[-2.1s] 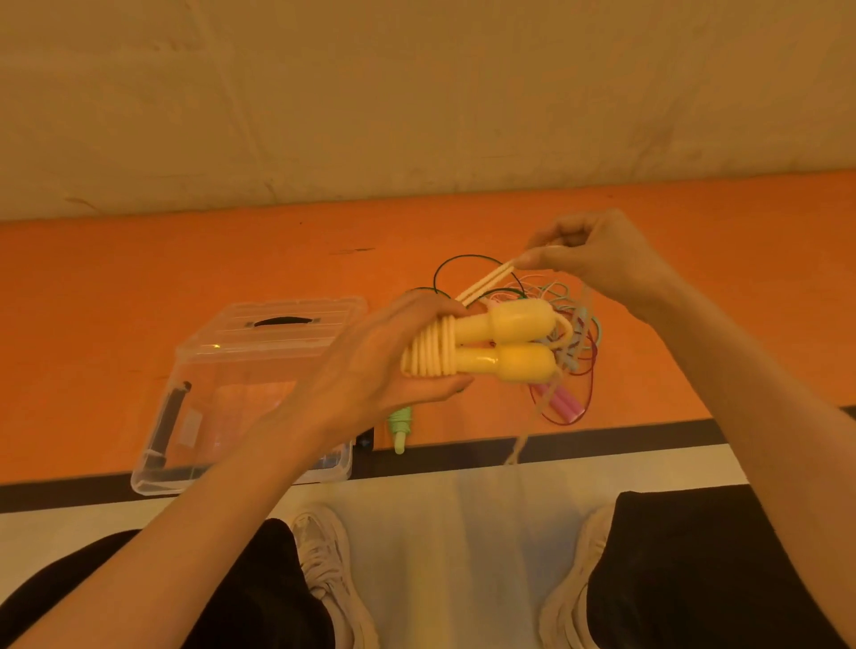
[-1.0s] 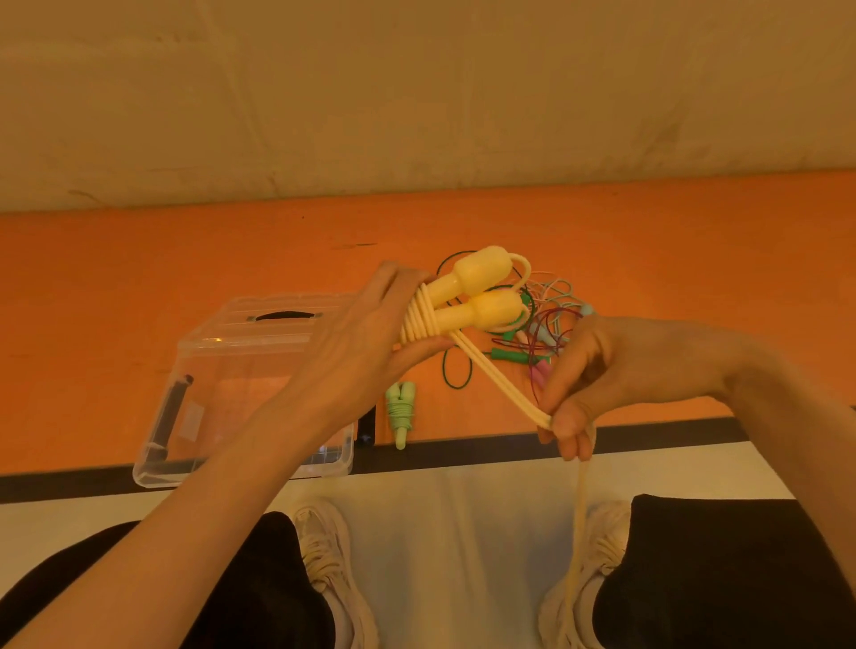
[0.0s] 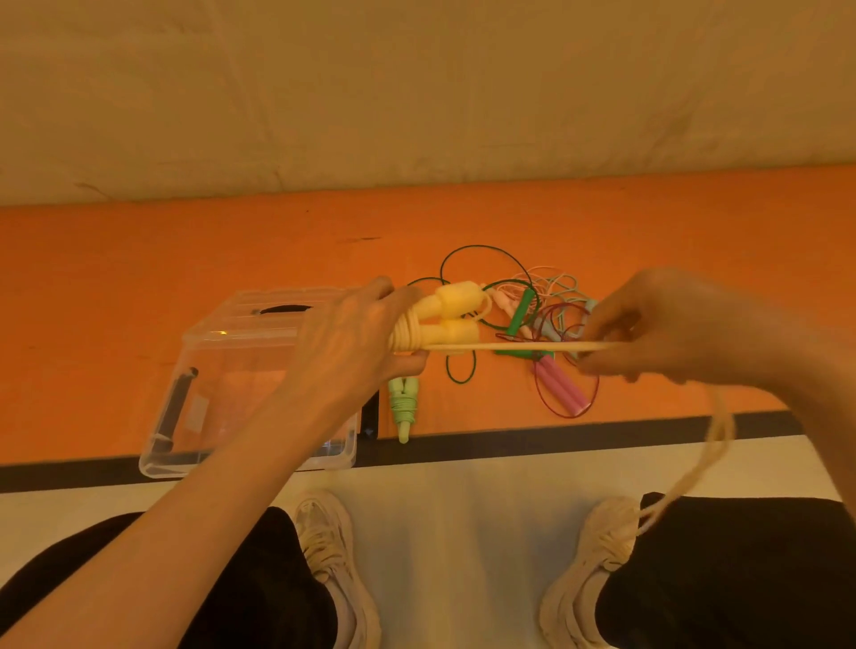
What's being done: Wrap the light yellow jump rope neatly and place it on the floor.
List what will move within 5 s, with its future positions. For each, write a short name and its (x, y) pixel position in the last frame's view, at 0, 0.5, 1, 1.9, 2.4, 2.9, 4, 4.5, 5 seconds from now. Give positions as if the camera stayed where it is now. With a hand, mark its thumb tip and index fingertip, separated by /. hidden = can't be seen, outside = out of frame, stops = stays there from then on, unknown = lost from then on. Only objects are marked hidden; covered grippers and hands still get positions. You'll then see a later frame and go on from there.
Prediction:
light yellow jump rope: (431, 320) (475, 361) (493, 383) (482, 359) (428, 281) (423, 281) (438, 304) (438, 318) (475, 364)
left hand: (425, 355)/(423, 293) (488, 394)/(474, 326) (493, 409)/(488, 367) (484, 393)/(479, 329) (439, 318)/(412, 260) (438, 310)/(412, 265) (454, 331)/(432, 276) (450, 345)/(429, 290) (483, 391)/(476, 340)
right hand: (571, 366)/(575, 365) (560, 198)/(553, 212) (517, 207)/(515, 215) (522, 246)/(528, 238) (510, 314)/(503, 321) (496, 402)/(487, 419) (508, 372)/(500, 388) (639, 265)/(630, 249) (508, 194)/(509, 192)

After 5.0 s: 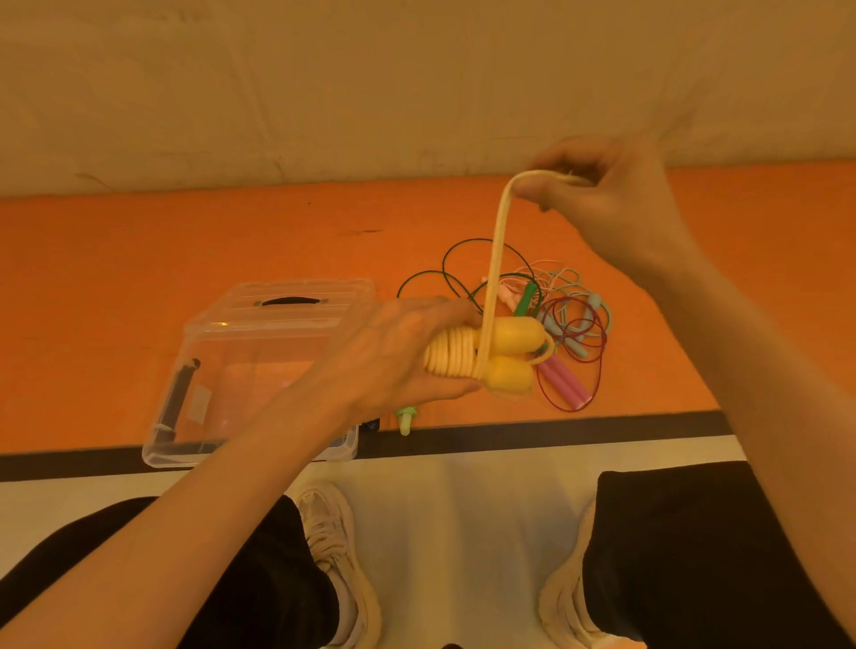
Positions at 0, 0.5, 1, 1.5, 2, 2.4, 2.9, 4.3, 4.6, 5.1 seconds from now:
light yellow jump rope: (479, 353) (484, 364) (473, 353) (472, 340) (426, 274) (418, 277) (433, 286) (472, 328) (473, 339) (486, 341)
left hand: (487, 381)/(480, 330) (480, 394)/(492, 329) (476, 390)/(480, 318) (478, 375)/(471, 303) (448, 311)/(412, 251) (438, 308)/(407, 248) (449, 318)/(422, 243) (486, 357)/(468, 291) (486, 371)/(466, 304) (505, 382)/(468, 282)
right hand: (514, 183)/(514, 181) (493, 216)/(495, 219) (516, 225)/(519, 212) (564, 236)/(561, 228) (523, 364)/(523, 362) (541, 402)/(536, 396) (542, 352)/(532, 362) (496, 181)/(499, 191) (471, 201)/(473, 216) (469, 236)/(471, 242)

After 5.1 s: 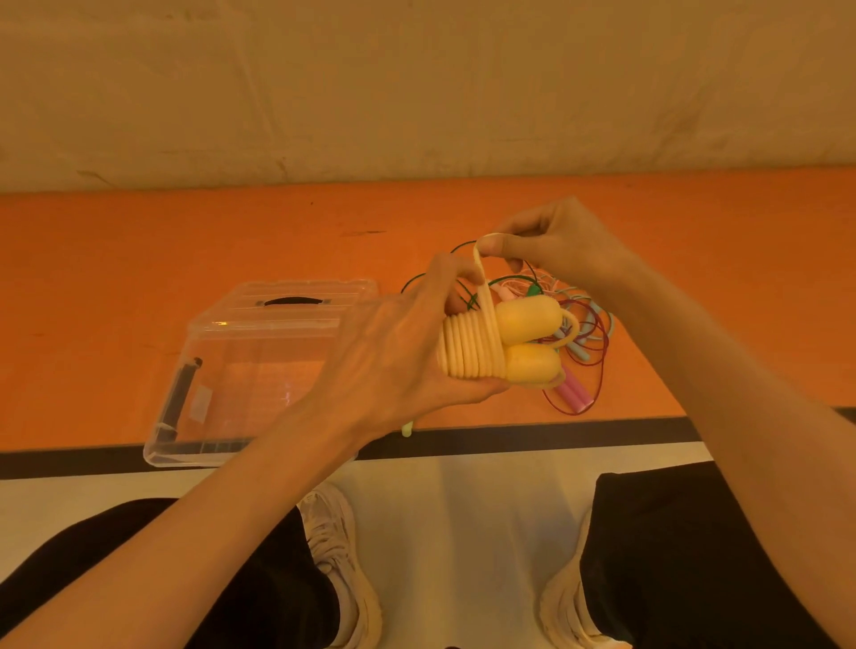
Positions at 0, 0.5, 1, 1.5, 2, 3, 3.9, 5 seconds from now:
light yellow jump rope: (495, 344) (445, 270) (419, 268) (438, 278) (422, 267) (418, 255) (453, 289) (464, 303)
left hand: (515, 386)/(479, 285) (477, 294)/(437, 236) (451, 295)/(399, 242) (475, 309)/(420, 258) (460, 294)/(407, 252) (450, 276)/(408, 243) (478, 317)/(456, 280) (490, 336)/(466, 288)
right hand: (477, 238)/(479, 245) (488, 290)/(494, 315) (493, 344)/(498, 371) (506, 293)/(496, 282) (523, 251)/(514, 234) (576, 223)/(533, 235) (519, 295)/(508, 293) (538, 286)/(531, 294)

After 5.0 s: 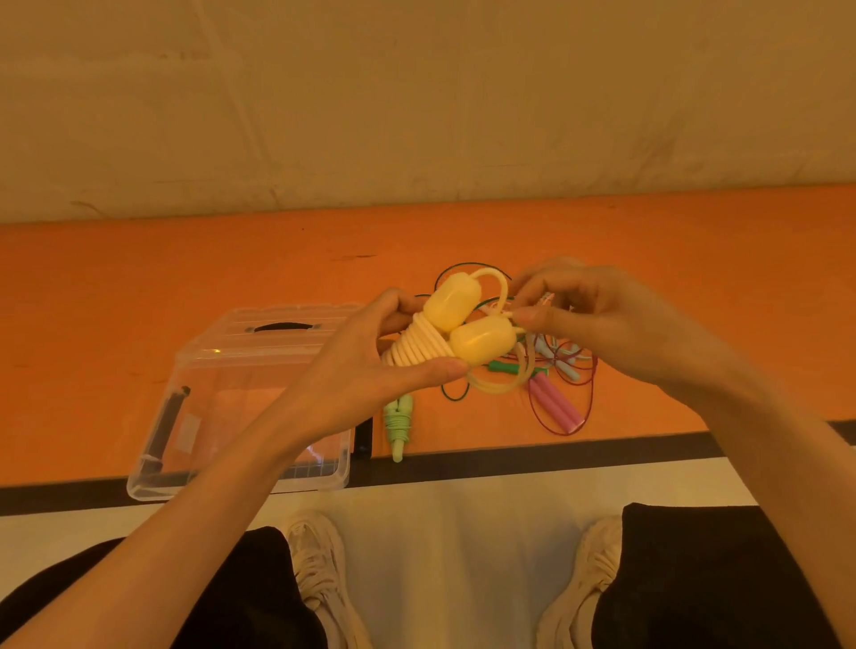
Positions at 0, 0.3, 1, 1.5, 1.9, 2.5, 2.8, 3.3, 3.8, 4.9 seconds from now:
light yellow jump rope: (441, 335) (440, 330) (454, 362) (458, 360) (454, 379) (461, 364) (457, 356) (460, 363) (459, 392) (422, 413)
left hand: (466, 367)/(443, 319) (472, 364)/(443, 319) (480, 403)/(463, 341) (483, 399)/(464, 340) (476, 428)/(454, 352) (487, 408)/(470, 340) (487, 383)/(465, 334) (459, 354)/(463, 334) (454, 392)/(451, 384) (418, 415)/(415, 406)
right hand: (512, 316)/(506, 324) (523, 297)/(508, 308) (502, 316)/(512, 319) (500, 307)/(478, 307) (513, 303)/(471, 313) (618, 235)/(604, 205) (559, 267)/(549, 270) (476, 314)/(470, 314) (455, 363)/(463, 363) (420, 394)/(430, 400)

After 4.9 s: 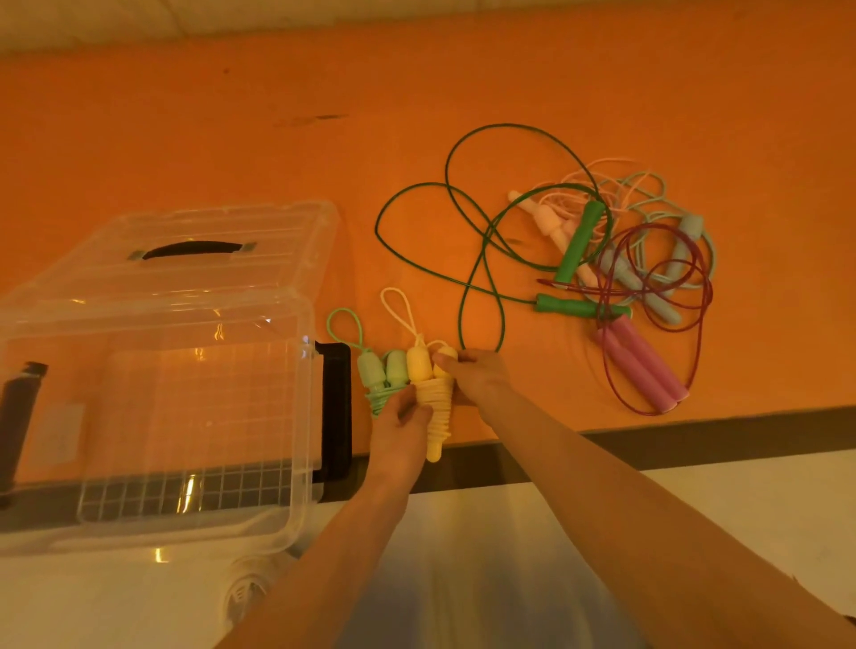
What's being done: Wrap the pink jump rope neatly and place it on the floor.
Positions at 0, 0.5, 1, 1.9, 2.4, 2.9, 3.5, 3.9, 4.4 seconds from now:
pink jump rope with dark red cord: (641, 359) (641, 359) (641, 359) (633, 348) (613, 348) (611, 358) (682, 328) (685, 354) (703, 351)
left hand: (426, 403)/(419, 382) (420, 406)/(413, 388) (447, 384)/(449, 368) (620, 351)/(628, 334) (581, 382)/(603, 370) (581, 394)/(600, 380) (704, 381)/(661, 370) (833, 448)/(766, 402) outside
right hand: (428, 356)/(442, 364) (447, 357)/(459, 368) (555, 305)/(564, 315) (673, 379)/(675, 359) (616, 373)/(612, 362) (639, 393)/(692, 324) (708, 372)/(728, 312) (738, 587)/(733, 522) (842, 404)/(825, 308)

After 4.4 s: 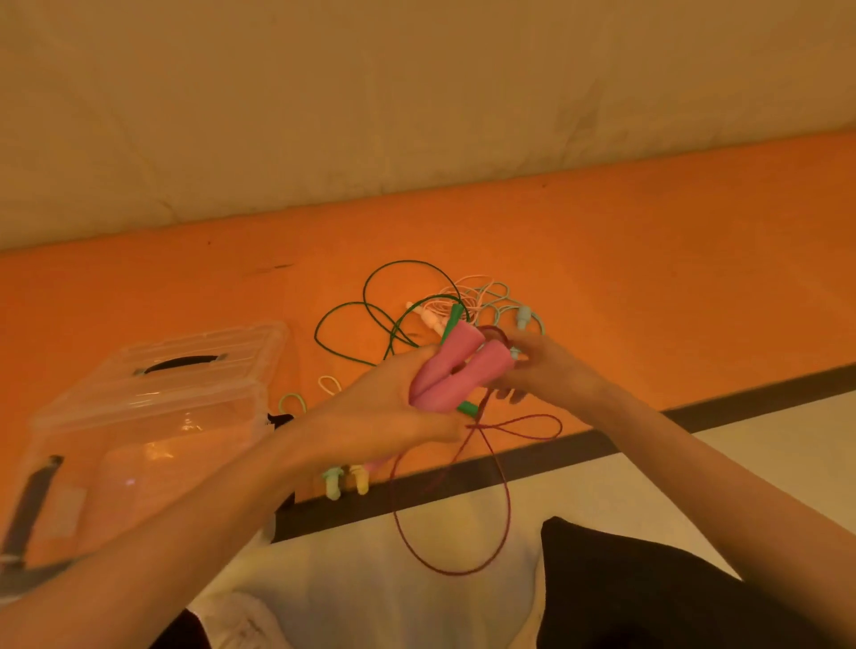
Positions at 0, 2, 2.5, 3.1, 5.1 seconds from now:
pink jump rope with dark red cord: (459, 372) (324, 393) (357, 625) outside (368, 480)
left hand: (473, 426)/(474, 370) (311, 463)/(325, 429) unknown
right hand: (479, 378)/(471, 342) (649, 211)/(630, 176) (507, 303)/(489, 273) (365, 630)/(313, 626) (609, 309)/(599, 295)

